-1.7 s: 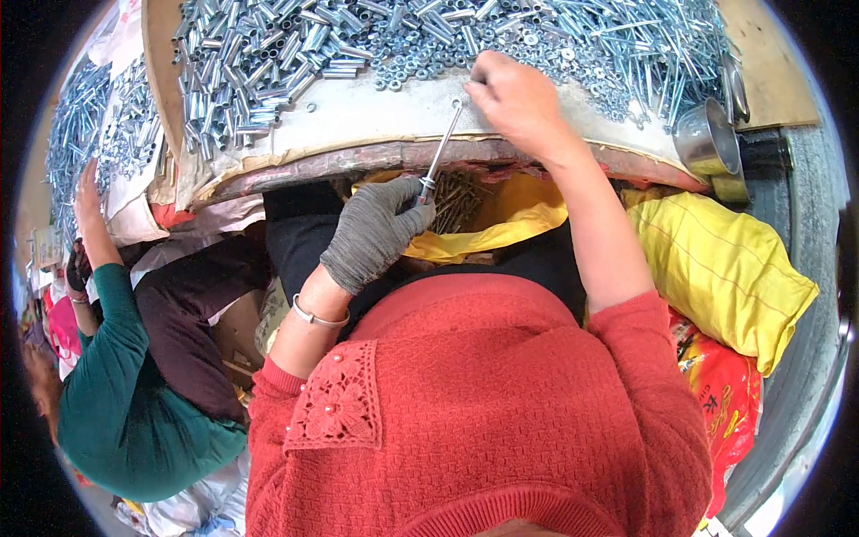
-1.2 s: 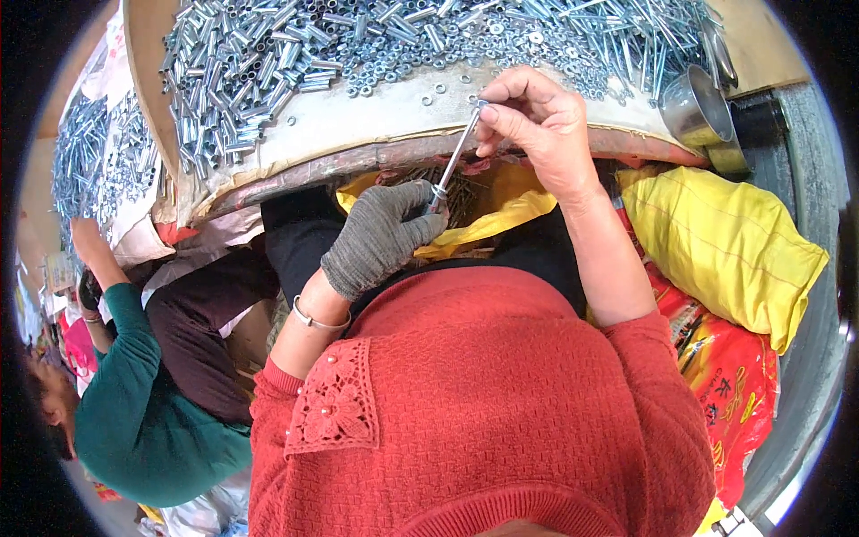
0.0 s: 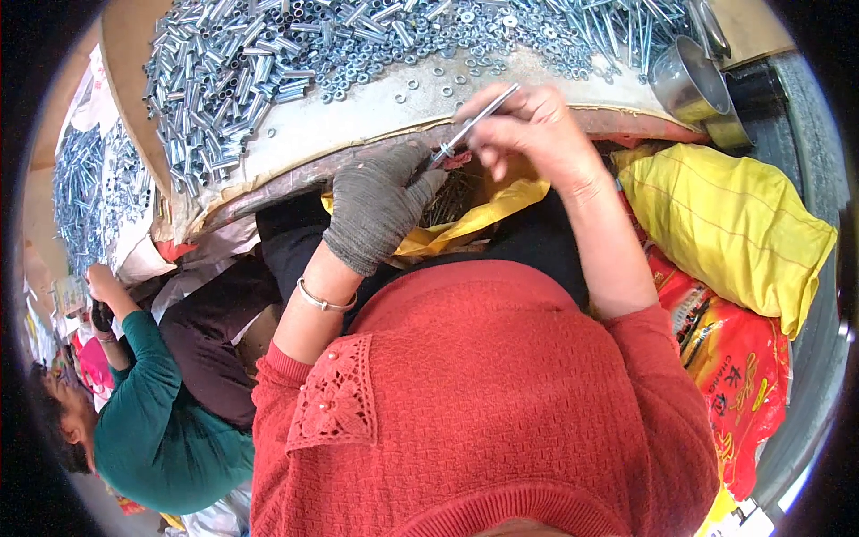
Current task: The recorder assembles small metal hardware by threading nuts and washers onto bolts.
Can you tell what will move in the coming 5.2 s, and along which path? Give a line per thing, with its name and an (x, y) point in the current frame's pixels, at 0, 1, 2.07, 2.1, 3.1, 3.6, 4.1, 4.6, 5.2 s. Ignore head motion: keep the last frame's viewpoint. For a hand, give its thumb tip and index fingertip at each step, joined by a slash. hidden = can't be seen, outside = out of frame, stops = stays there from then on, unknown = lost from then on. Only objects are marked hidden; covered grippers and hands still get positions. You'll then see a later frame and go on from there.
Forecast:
long steel bolt with sleeve: (470, 126) (393, 139) (488, 137) (484, 135) hidden hidden hidden hidden hidden
long steel bolt: hidden hidden hidden hidden hidden hidden (565, 73) (509, 114) (379, 145)
short metal sleeve: hidden hidden hidden hidden hidden (415, 188) (403, 151) (417, 142) (407, 187)
left hand: (441, 178)/(429, 168) (412, 171)/(401, 163) (437, 180)/(426, 174) (440, 181)/(428, 173) (380, 144)/(398, 140) (427, 184)/(439, 181) (381, 156)/(414, 120) (387, 148)/(420, 139) (393, 157)/(410, 174)
right hand: (477, 127)/(462, 117) (381, 167)/(354, 143) (460, 128)/(462, 149) (457, 130)/(464, 151) (538, 13)/(539, 16) (562, 35)/(565, 34) (600, 53)/(590, 51) (574, 97)/(556, 91) (432, 170)/(435, 168)

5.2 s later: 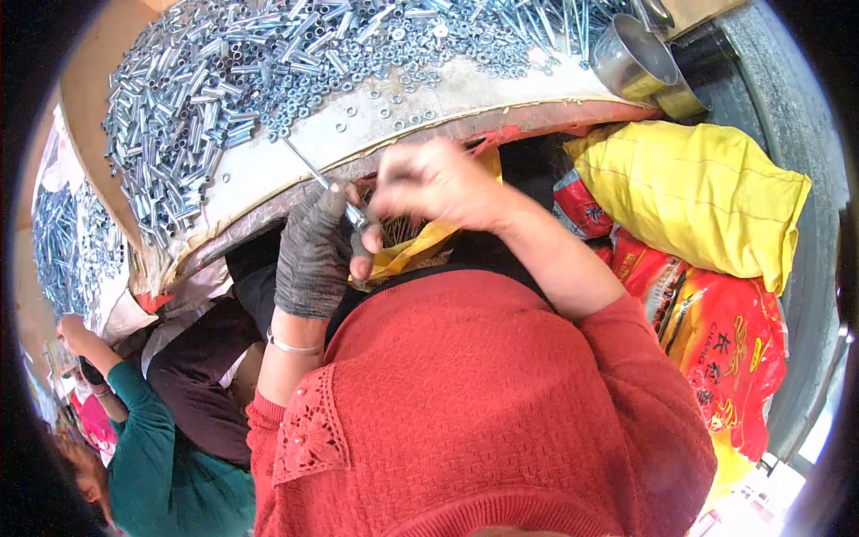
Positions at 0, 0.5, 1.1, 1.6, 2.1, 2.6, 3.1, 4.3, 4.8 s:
long steel bolt: (322, 179) (337, 176) (330, 176) (401, 187) (389, 181) (359, 201) (321, 180) (357, 150) (392, 162)
short metal sleeve: (354, 215) (376, 227) (363, 233) hidden hidden hidden (330, 228) (364, 200) hidden
flat steel washer: hidden hidden hidden (428, 154) (405, 152) (369, 188) (326, 214) (362, 188) (370, 197)
left hand: (336, 188)/(357, 201) (370, 204)/(381, 209) (365, 203)/(368, 218) (373, 230)/(366, 214) (357, 228)/(353, 217) (343, 233)/(336, 221) (342, 234)/(338, 241) (388, 215)/(382, 204) (393, 234)/(385, 227)
right hand: (376, 195)/(380, 191) (484, 69)/(478, 62) (477, 88)/(486, 78) (427, 149)/(421, 151) (419, 142)/(406, 145) (354, 163)/(333, 172) (355, 81)/(362, 70) (372, 173)/(369, 172) (359, 206)/(368, 202)

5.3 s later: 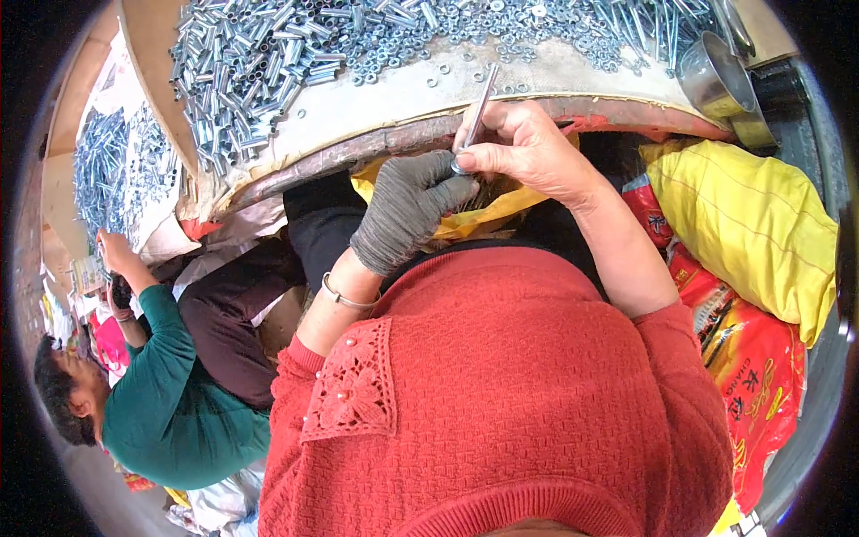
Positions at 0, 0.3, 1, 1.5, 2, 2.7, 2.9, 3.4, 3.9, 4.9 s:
long steel bolt: (475, 121) (398, 111) (480, 127) (495, 177) hidden hidden hidden hidden hidden hidden
handful of metal sleeves: hidden hidden hidden hidden hidden hidden hidden hidden (235, 146) (373, 99)
flat steel washer: (460, 166) (456, 164) (447, 160) (469, 196) hidden hidden hidden hidden hidden hidden
small steel nut: (463, 160) (399, 128) (452, 155) (476, 191) hidden hidden hidden hidden hidden hidden
left hand: (472, 188)/(465, 186) (427, 142)/(418, 146) (450, 170)/(434, 171) (449, 192)/(441, 198) (327, 76)/(323, 67) (314, 105)/(320, 93) (308, 122)/(314, 111) (242, 150)/(235, 135) (219, 129)/(228, 114) (358, 71)/(380, 72)
right hand: (460, 158)/(448, 150) (456, 138)/(412, 114) (454, 116)/(459, 127) (494, 159)/(504, 178) (522, 59)/(532, 58) (529, 59)/(533, 59) (529, 59)/(532, 57) (531, 58)/(535, 57) (529, 60)/(535, 59) outside

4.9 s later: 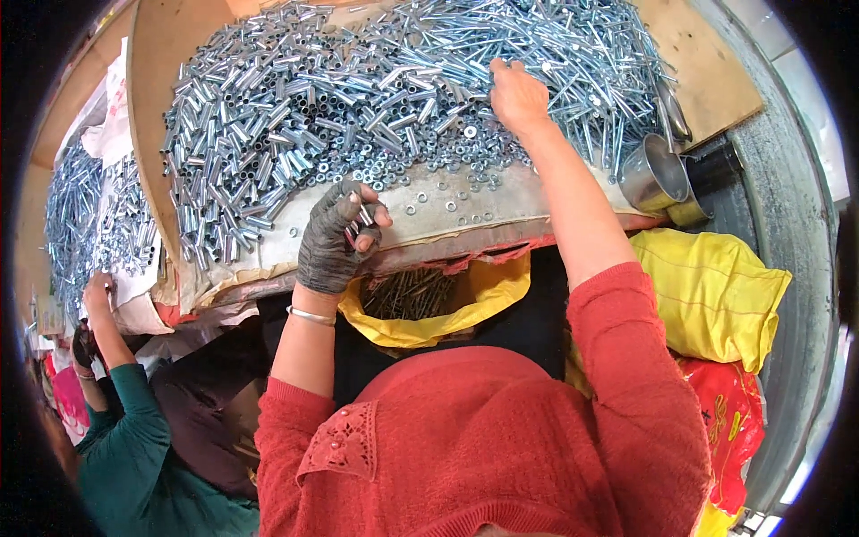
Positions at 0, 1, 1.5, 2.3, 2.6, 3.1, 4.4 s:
long steel bolt: hidden hidden hidden hidden hidden (582, 125) (526, 235)
handful of metal sleeves: (360, 222) (359, 223) (359, 223) (364, 217) (365, 218) (361, 220) (436, 275)
right hand: (502, 86)/(495, 72) (499, 90)/(496, 84) (526, 78)/(526, 75) (511, 75)/(511, 68) (508, 75)/(508, 79) (572, 124)/(578, 117) (591, 203)/(565, 203)

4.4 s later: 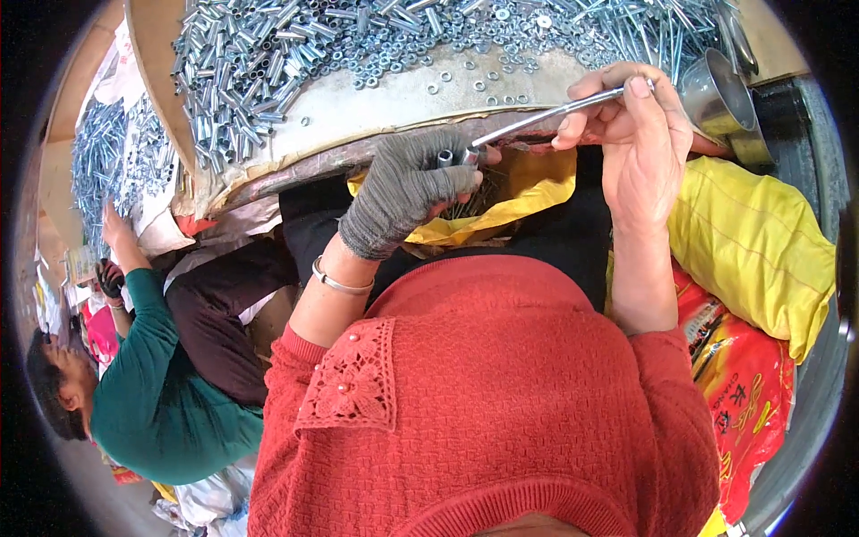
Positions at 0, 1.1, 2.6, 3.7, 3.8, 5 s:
long steel bolt: (561, 111) (446, 128) (439, 135) (413, 138) (409, 137) (473, 129)
handful of metal sleeves: (456, 158) (454, 180) hidden (404, 189) (402, 189) (429, 174)
flat steel washer: hidden hidden (513, 100) (413, 170) (410, 169) (444, 155)
left hand: (477, 176)/(490, 160) (488, 183)/(479, 191) (418, 175)/(407, 171) (429, 193)/(424, 200) (428, 192)/(423, 201) (447, 173)/(432, 160)
right hand: (641, 82)/(609, 79) (591, 80)/(585, 70) (521, 95)/(525, 92) (463, 51)/(459, 38) (465, 54)/(469, 44) (478, 145)/(480, 81)

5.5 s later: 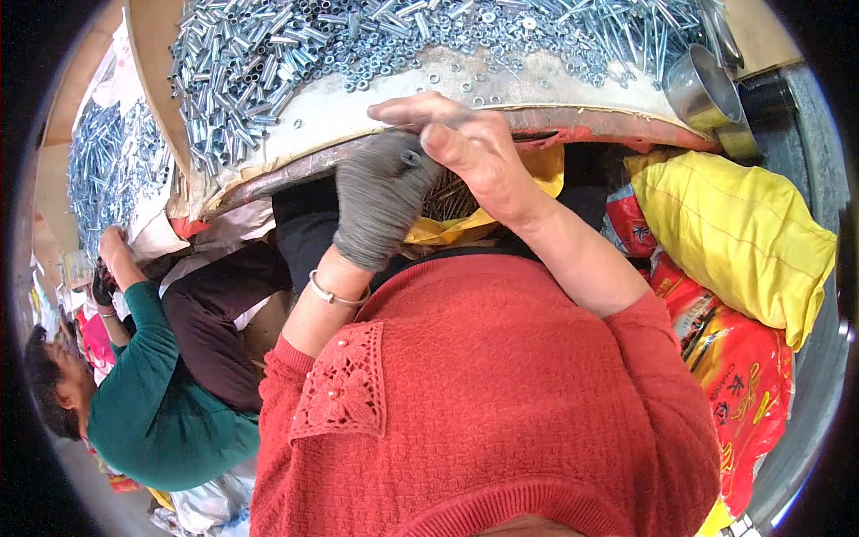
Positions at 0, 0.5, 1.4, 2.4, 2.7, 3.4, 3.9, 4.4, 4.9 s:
long steel bolt: (455, 117) (449, 104) (448, 147) hidden hidden hidden hidden hidden hidden
long steel bolt: hidden hidden hidden hidden (532, 98) (488, 125) (383, 119) (414, 133) (391, 132)
handful of metal sleeves: (409, 158) (408, 163) (397, 181) (405, 177) (393, 169) (411, 193) (403, 177) (435, 195) (413, 200)
left hand: (443, 163)/(433, 158) (434, 164)/(420, 163) (428, 191)/(422, 177) (397, 134)/(426, 148) (375, 135)/(410, 131) (413, 151)/(450, 151) (393, 130)/(410, 147) (442, 159)/(447, 172) (421, 157)/(430, 172)
right hand: (423, 139)/(388, 125) (503, 82)/(464, 93) (453, 136)/(460, 129) outside (528, 93)/(539, 74) (552, 80)/(525, 82) (412, 179)/(421, 196) (541, 76)/(546, 61) (552, 74)/(559, 69)

